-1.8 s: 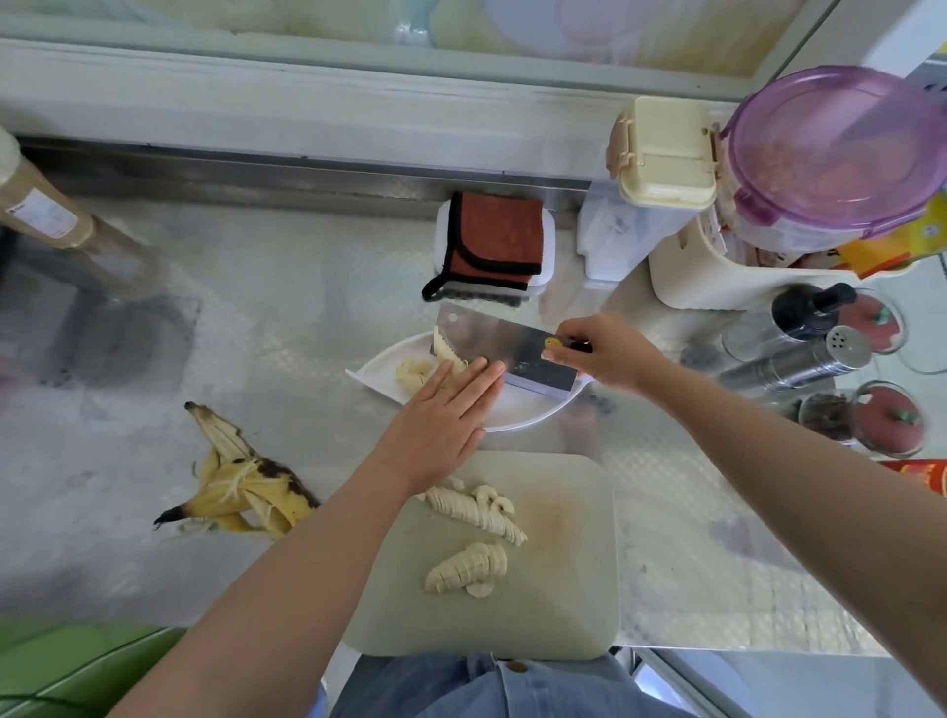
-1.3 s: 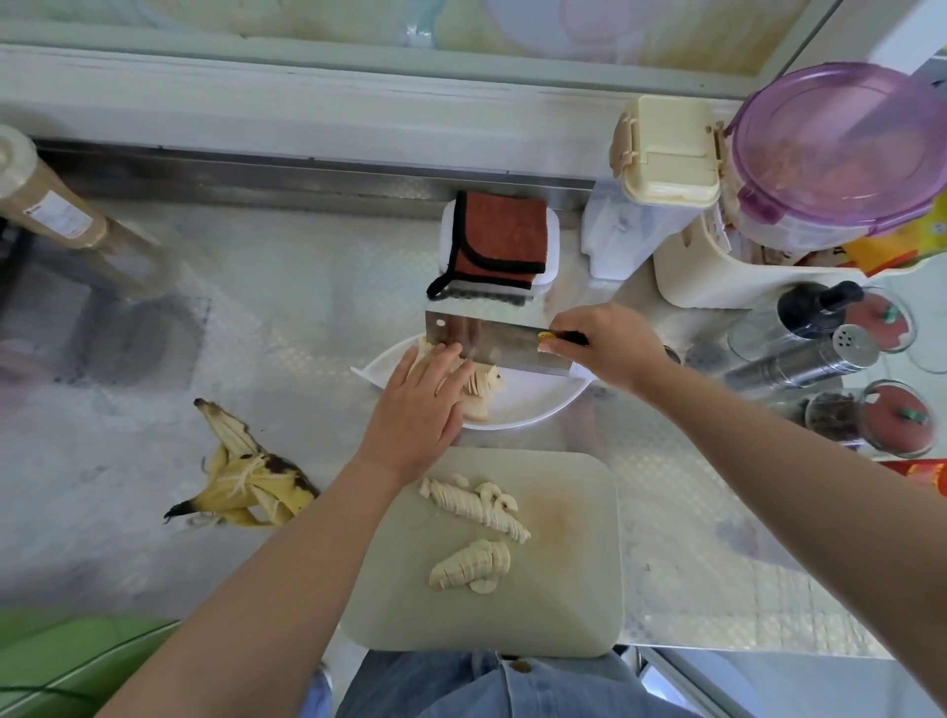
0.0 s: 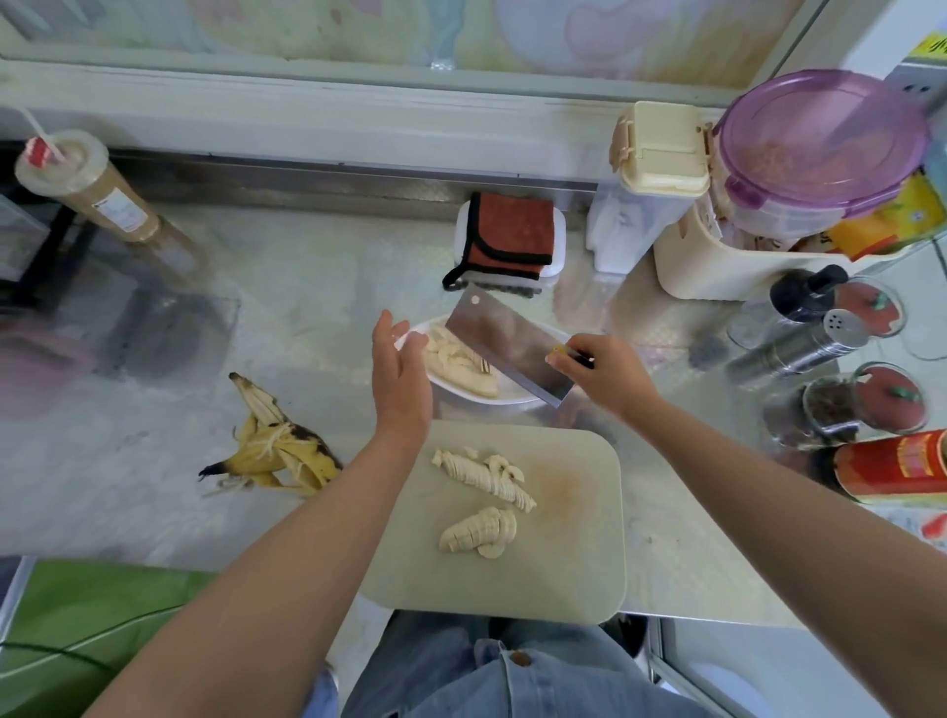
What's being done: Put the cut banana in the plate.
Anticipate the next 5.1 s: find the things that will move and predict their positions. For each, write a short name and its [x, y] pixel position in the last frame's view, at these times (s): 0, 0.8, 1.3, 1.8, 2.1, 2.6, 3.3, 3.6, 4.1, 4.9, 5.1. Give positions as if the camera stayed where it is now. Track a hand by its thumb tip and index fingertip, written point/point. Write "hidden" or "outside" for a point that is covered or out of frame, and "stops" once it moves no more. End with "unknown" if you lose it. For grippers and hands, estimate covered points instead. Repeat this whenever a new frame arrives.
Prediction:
cleaver with black handle: [524, 352] [562, 459] [537, 480] [535, 483] [554, 449] [569, 349] [568, 352] [583, 352] [597, 359] [600, 349] [577, 357]
long row of banana slices: [485, 478] [485, 478] [485, 478] [488, 484] [513, 446] [531, 346] [512, 343] [519, 339] [528, 352] [524, 361] [524, 361]
left hand: [413, 331]/[394, 310] [460, 516]/[419, 474] [472, 517]/[435, 473] [458, 512]/[441, 484] [457, 489]/[449, 456] [522, 414]/[543, 379] [542, 404]/[546, 371] [541, 404]/[541, 368] [534, 375]/[532, 367] [473, 324]/[478, 317] [447, 325]/[457, 330]
right hand: [552, 354]/[580, 375] [589, 464]/[621, 484] [549, 476]/[587, 488] [543, 480]/[582, 485] [573, 452]/[606, 467] [591, 350]/[618, 370] [584, 354]/[620, 368] [602, 357]/[643, 367] [621, 361]/[661, 378] [622, 356]/[655, 379] [603, 363]/[628, 386]

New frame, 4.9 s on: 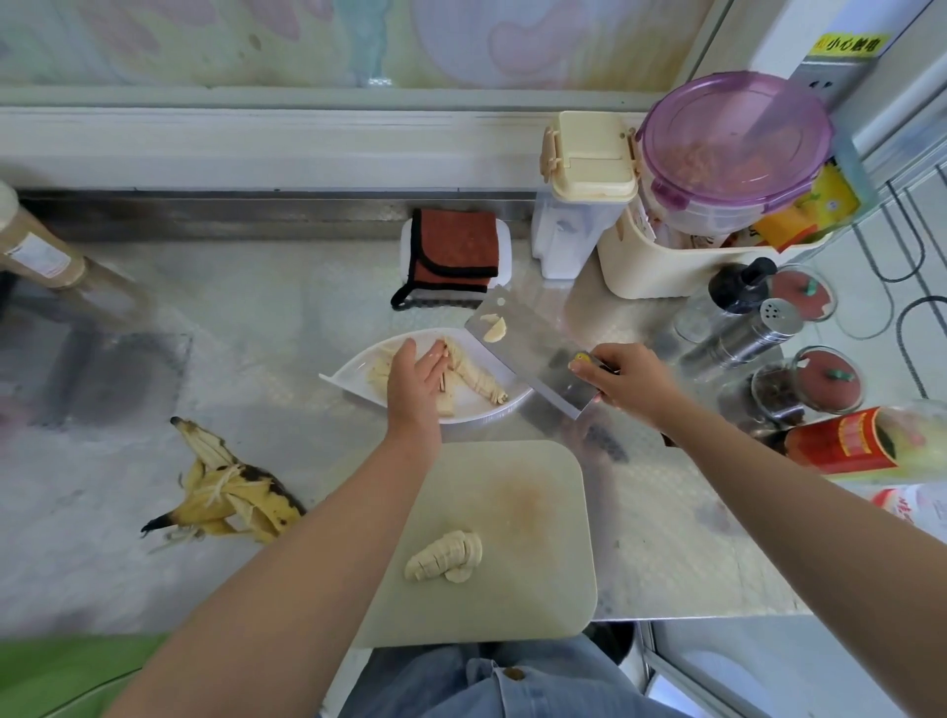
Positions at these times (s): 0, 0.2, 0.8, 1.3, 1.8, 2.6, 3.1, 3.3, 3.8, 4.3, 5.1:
cleaver with black handle: [550, 358] [529, 369] [525, 366] [514, 379] [526, 385] [534, 382] [528, 388] [534, 383] [548, 376] [530, 444] [509, 538]
left hand: [419, 345]/[426, 337] [392, 349]/[407, 351] [375, 353]/[409, 361] [356, 356]/[395, 362] [489, 385]/[493, 353] [417, 358]/[435, 359] [403, 328]/[440, 345] [400, 325]/[463, 356] [426, 350]/[454, 352] [412, 442]/[418, 435] [449, 590]/[366, 547]
right hand: [573, 363]/[606, 384] [554, 372]/[581, 392] [550, 369]/[579, 390] [542, 382]/[574, 402] [542, 385]/[567, 401] [558, 385]/[582, 407] [555, 390]/[580, 417] [561, 382]/[587, 412] [574, 377]/[603, 400] [559, 442]/[596, 459] [530, 534]/[567, 544]

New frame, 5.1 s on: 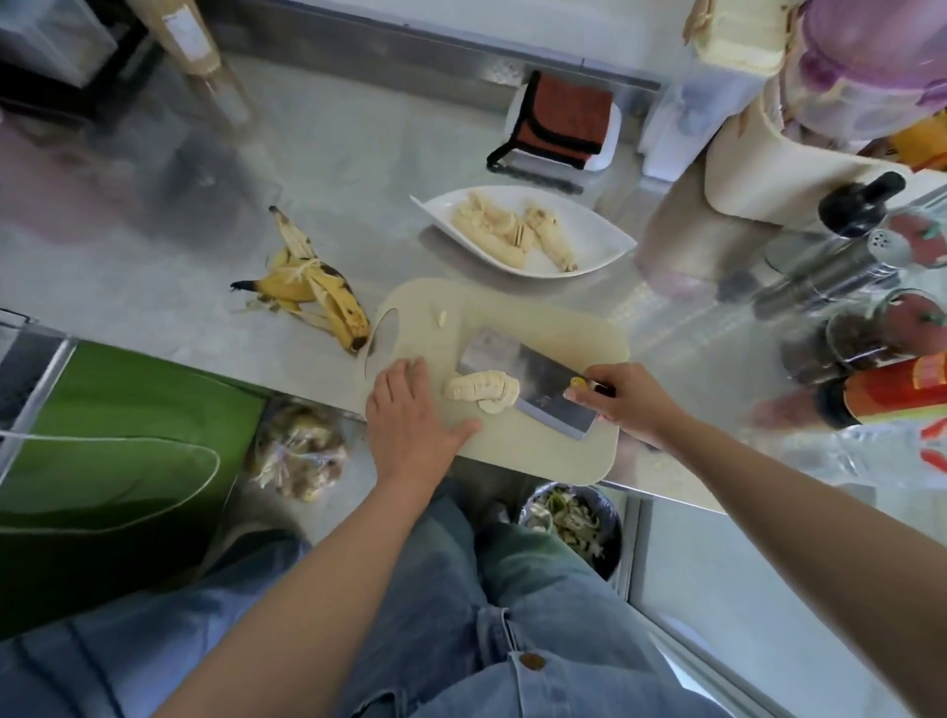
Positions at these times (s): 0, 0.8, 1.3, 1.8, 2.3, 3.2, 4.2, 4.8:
cleaver with black handle: [545, 388] [541, 394] [568, 318] [623, 267] [626, 272] [639, 277] [567, 315] [567, 261]
short row of banana slices: [482, 388] [481, 380] [511, 285] [570, 230] [572, 234] [568, 249] [557, 248] [557, 248]
left hand: [479, 416]/[415, 357] [481, 388]/[432, 342] [514, 288]/[481, 254] [532, 249]/[511, 210] [526, 239]/[524, 230] [559, 278]/[569, 270] [470, 250]/[482, 232] [488, 227]/[482, 216]
right hand: [566, 390]/[599, 404] [559, 392]/[597, 399] [588, 322]/[609, 345] [641, 275]/[663, 300] [642, 281]/[656, 311] [661, 283]/[692, 310] [595, 327]/[623, 356] [594, 276]/[614, 310]

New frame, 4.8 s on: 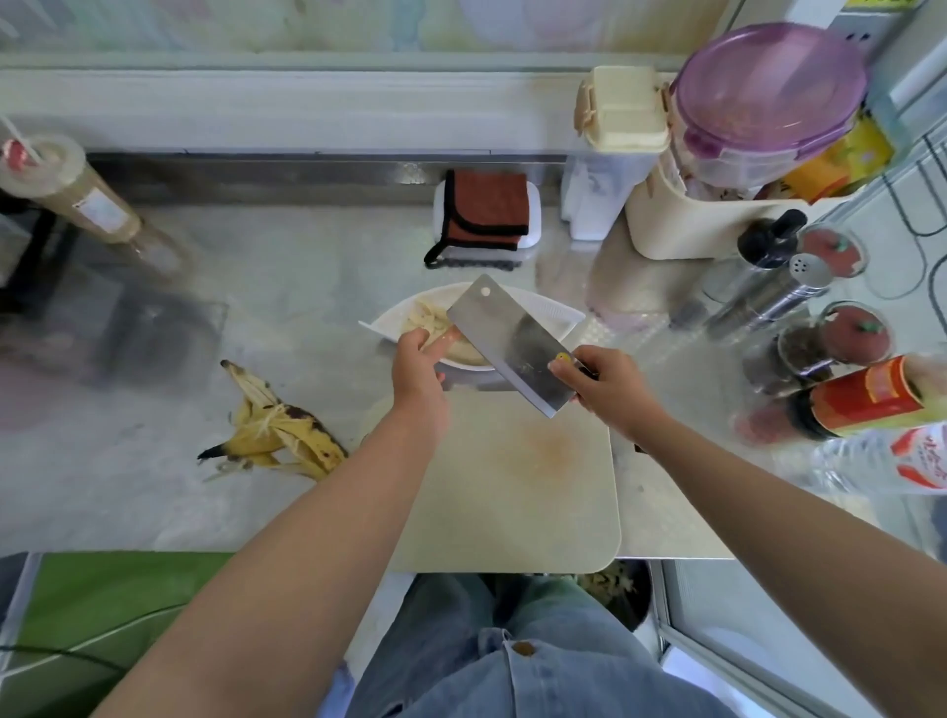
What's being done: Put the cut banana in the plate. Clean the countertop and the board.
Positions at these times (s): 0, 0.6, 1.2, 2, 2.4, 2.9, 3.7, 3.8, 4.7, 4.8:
cleaver with black handle: [525, 352] [538, 349] [517, 358] [493, 456] [541, 362] [566, 346] [611, 411] [642, 417] [626, 468] [626, 468]
left hand: [442, 340]/[434, 326] [425, 324]/[449, 319] [398, 328]/[407, 327] [416, 432]/[407, 435] [459, 352]/[453, 350] [475, 345]/[483, 345] [497, 456]/[488, 432] [505, 462]/[491, 432] [474, 476]/[473, 447] [456, 476]/[461, 451]
right hand: [555, 363]/[582, 389] [566, 356]/[596, 382] [547, 363]/[577, 389] [520, 446]/[551, 459] [570, 370]/[602, 396] [589, 364]/[617, 394] [622, 407]/[620, 404] [648, 427]/[648, 415] [605, 468]/[604, 419] [551, 484]/[535, 436]

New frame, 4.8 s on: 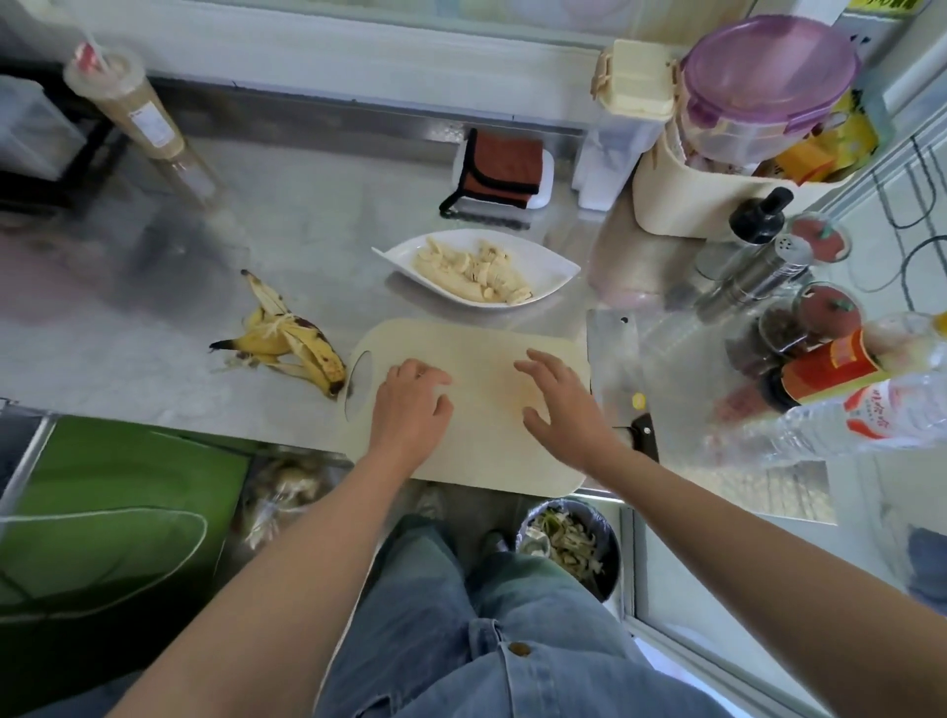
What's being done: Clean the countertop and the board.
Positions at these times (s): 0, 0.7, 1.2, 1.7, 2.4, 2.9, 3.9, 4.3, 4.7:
red-brown cloth with black trim: [502, 169] [502, 169] [502, 169] [502, 169] [500, 165] [404, 174] [392, 297] [245, 290] [234, 316]
left hand: [441, 390]/[449, 371] [289, 344]/[305, 327] [256, 341]/[265, 321] [335, 254]/[339, 242] [387, 214]/[396, 210] [377, 132]/[401, 166] [376, 274]/[386, 277] [194, 252]/[220, 278] [192, 275]/[204, 294]
right hand: [527, 408]/[519, 365] [388, 349]/[396, 349] [313, 366]/[326, 345] [408, 232]/[414, 218] [463, 192]/[485, 181] [411, 148]/[412, 123] [391, 261]/[389, 279] [273, 358]/[306, 300] [316, 324]/[318, 310]

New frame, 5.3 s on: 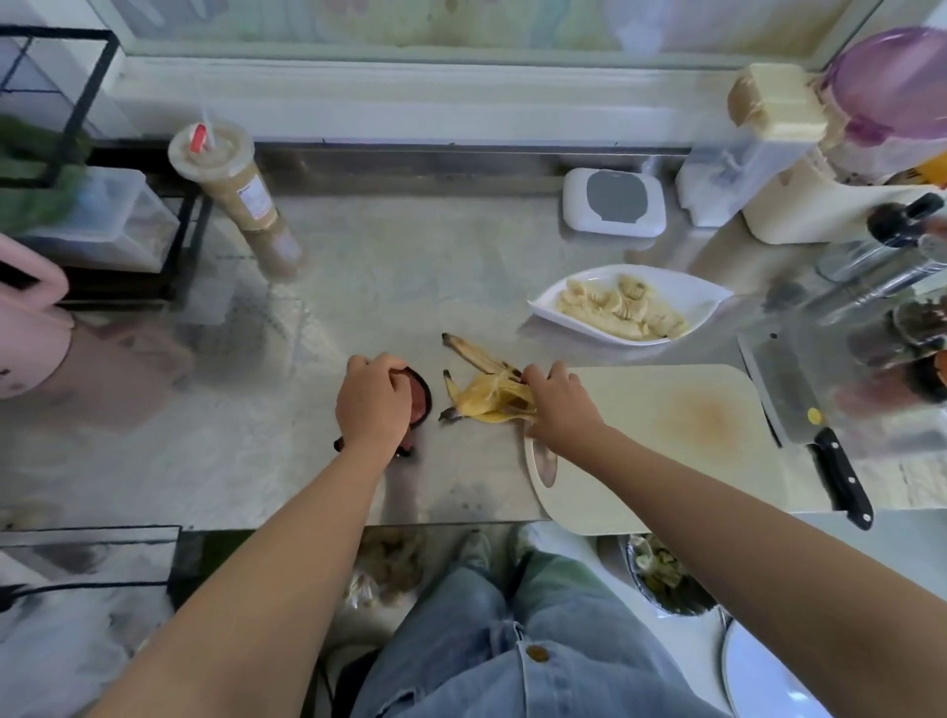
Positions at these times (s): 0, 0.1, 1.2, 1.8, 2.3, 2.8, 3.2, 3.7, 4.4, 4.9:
banana peel: [491, 392] [494, 392] [622, 387] [779, 460] [774, 588] [658, 555] stops
red-brown cloth with black trim: [408, 400] [417, 394] [389, 401] [389, 401] [389, 401] [389, 401] [389, 401] [389, 401] [482, 386] [516, 362]
left hand: [387, 370]/[399, 361] [383, 363]/[400, 350] [667, 350]/[702, 380] [846, 440]/[845, 469] [846, 510]/[833, 488] [837, 504]/[829, 498] [796, 464]/[801, 469] [493, 411]/[503, 405] [487, 379]/[473, 367] [457, 395]/[466, 386]
right hand: [532, 431]/[533, 390] [546, 427]/[537, 390] [639, 419]/[666, 361] [882, 495]/[887, 464] [892, 599]/[885, 609] [855, 590]/[870, 595] [888, 468]/[883, 477] [585, 428]/[571, 387] [512, 383]/[516, 346] [531, 383]/[514, 343]

